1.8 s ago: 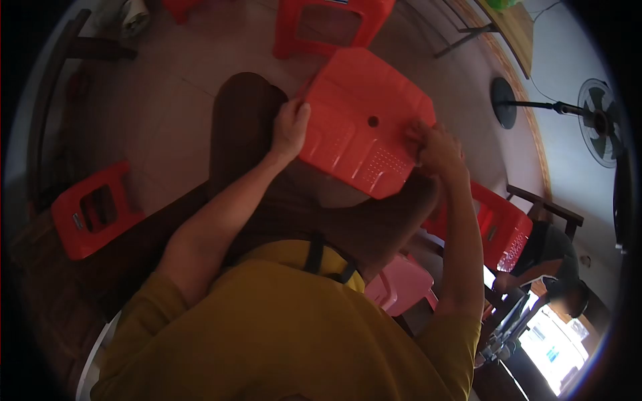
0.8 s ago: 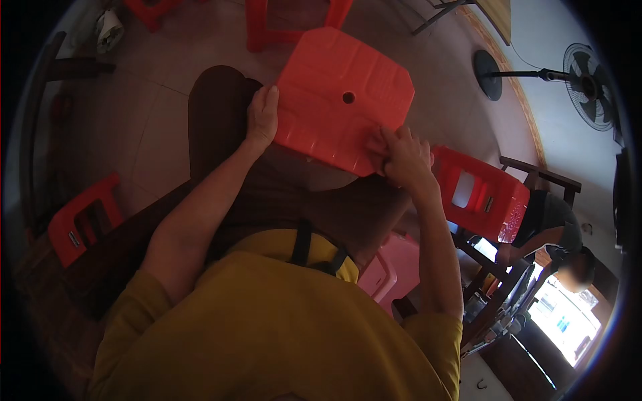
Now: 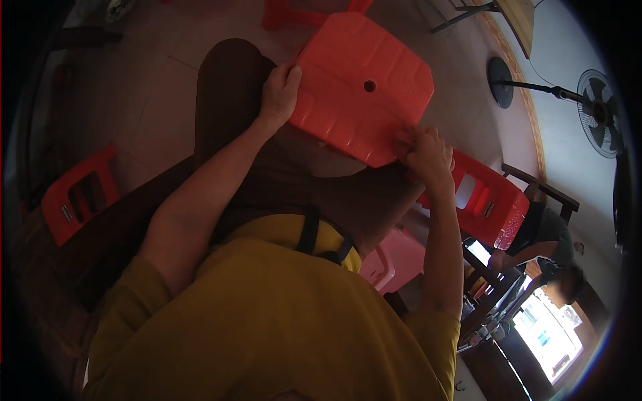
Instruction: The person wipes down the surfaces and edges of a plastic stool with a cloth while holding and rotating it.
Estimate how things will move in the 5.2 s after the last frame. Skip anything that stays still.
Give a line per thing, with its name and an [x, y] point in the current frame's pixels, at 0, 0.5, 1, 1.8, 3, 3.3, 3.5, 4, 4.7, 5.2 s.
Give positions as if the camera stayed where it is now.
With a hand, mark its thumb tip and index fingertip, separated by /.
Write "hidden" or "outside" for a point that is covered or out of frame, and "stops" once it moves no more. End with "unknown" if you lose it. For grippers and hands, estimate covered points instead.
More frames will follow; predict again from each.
reddish cleaning cloth: [407, 143] [394, 133] [364, 126] [315, 79] [311, 172] [354, 167] [365, 160] [375, 158] [381, 156] [383, 178]
right hand: [409, 149]/[410, 129] [399, 140]/[404, 122] [371, 136]/[377, 123] [327, 88]/[316, 66] [326, 182]/[315, 153] [362, 178]/[360, 147] [372, 170]/[369, 146] [384, 172]/[386, 151] [383, 166]/[386, 147] [392, 184]/[396, 170]

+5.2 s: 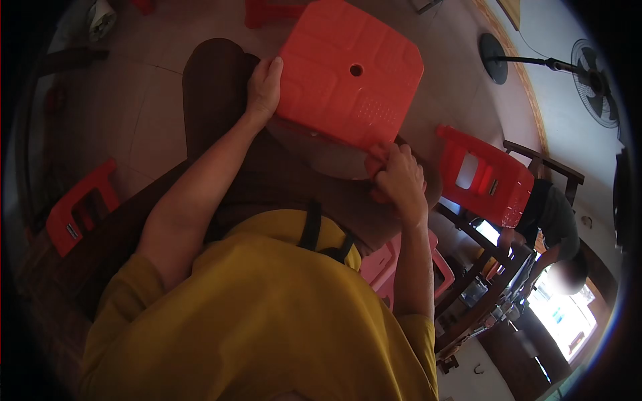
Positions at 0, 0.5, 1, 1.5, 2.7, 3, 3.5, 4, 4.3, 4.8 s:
red plastic stool: [349, 75] [347, 73] [337, 73] [334, 74] [339, 70] [338, 70] stops
reddish cleaning cloth: [378, 162] [363, 129] [299, 46] [347, 60] [371, 30] [369, 30] [359, 62] [318, 20] [329, 26] [354, 24]
right hand: [388, 168]/[391, 153] [368, 143]/[372, 109] [308, 52]/[301, 34] [360, 70]/[345, 55] [373, 30]/[365, 21] [374, 27]/[368, 20] [363, 70]/[356, 57] [328, 25]/[313, 15] [340, 32]/[324, 25] [360, 28]/[345, 19]

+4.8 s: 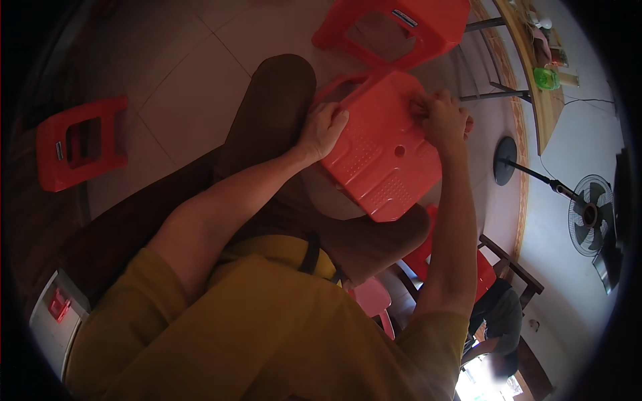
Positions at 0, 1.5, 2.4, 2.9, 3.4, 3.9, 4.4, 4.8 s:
reddish cleaning cloth: [420, 109] [395, 112] [424, 111] [441, 152] [414, 187] [340, 174] [369, 131] [442, 146]
left hand: [345, 113]/[342, 110] [345, 111]/[341, 107] [344, 111]/[342, 107] [345, 110]/[342, 107] [343, 107]/[341, 107] [342, 103]/[342, 109] [335, 103]/[339, 114] [337, 107]/[339, 114]
right hand: [423, 116]/[416, 102] [395, 123]/[400, 102] [425, 119]/[427, 101] [443, 159]/[449, 137] [415, 197]/[429, 175] [345, 189]/[357, 160] [370, 142]/[379, 112] [442, 151]/[460, 137]

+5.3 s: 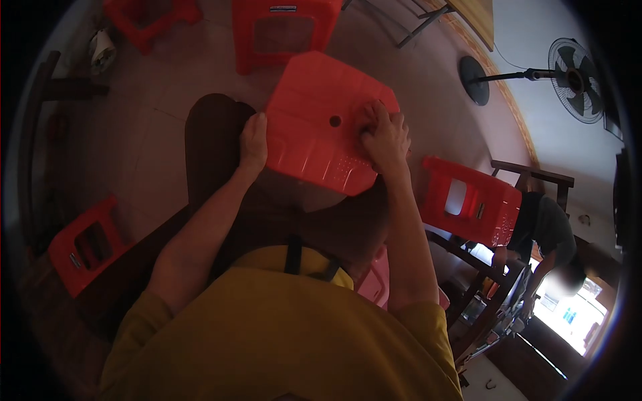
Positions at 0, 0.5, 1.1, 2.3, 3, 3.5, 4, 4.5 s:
reddish cleaning cloth: [367, 121] [315, 172] [309, 146] [323, 154] [323, 156] [322, 155] [320, 151] [384, 151]
left hand: [259, 115]/[268, 115] [256, 113]/[261, 110] [253, 115]/[264, 116] [260, 136]/[240, 120] [263, 148]/[254, 131] [275, 161]/[262, 128] [278, 157]/[261, 126] [261, 132]/[253, 123]
right hand: [369, 133]/[379, 105] [318, 185]/[318, 155] [318, 163]/[316, 123] [331, 168]/[332, 137] [330, 165]/[333, 140] [329, 167]/[332, 139] [329, 163]/[330, 131] [389, 161]/[399, 129]

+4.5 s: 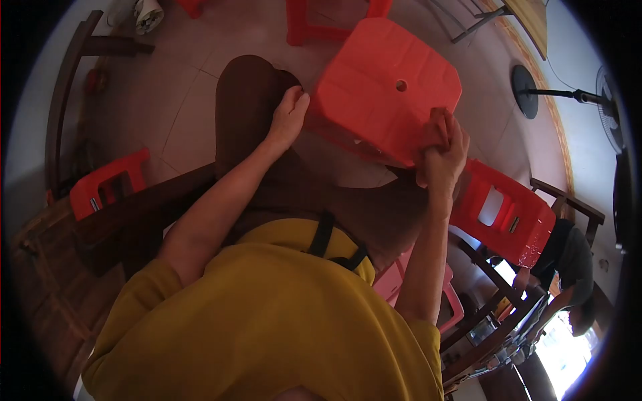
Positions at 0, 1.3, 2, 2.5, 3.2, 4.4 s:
reddish cleaning cloth: [431, 134] [415, 148] [413, 145] stops
left hand: [306, 96]/[299, 88] [354, 135]/[363, 140] [349, 130]/[356, 136] [352, 146]/[353, 148] [352, 132]/[355, 134] [350, 130]/[356, 133]
right hand: [436, 146]/[449, 114] [412, 160]/[427, 132] stops

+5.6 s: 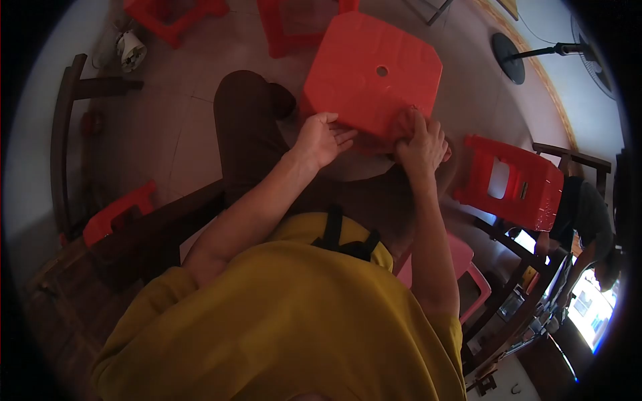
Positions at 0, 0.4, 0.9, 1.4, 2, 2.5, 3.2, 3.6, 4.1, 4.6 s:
left hand: [337, 113]/[347, 119] [335, 132]/[338, 127] [345, 133]/[348, 131] [355, 150]/[355, 150] [343, 124]/[348, 126] [345, 129]/[344, 128] [308, 110]/[312, 112] [338, 135]/[339, 134] [344, 126]/[351, 130] [331, 118]/[339, 118]

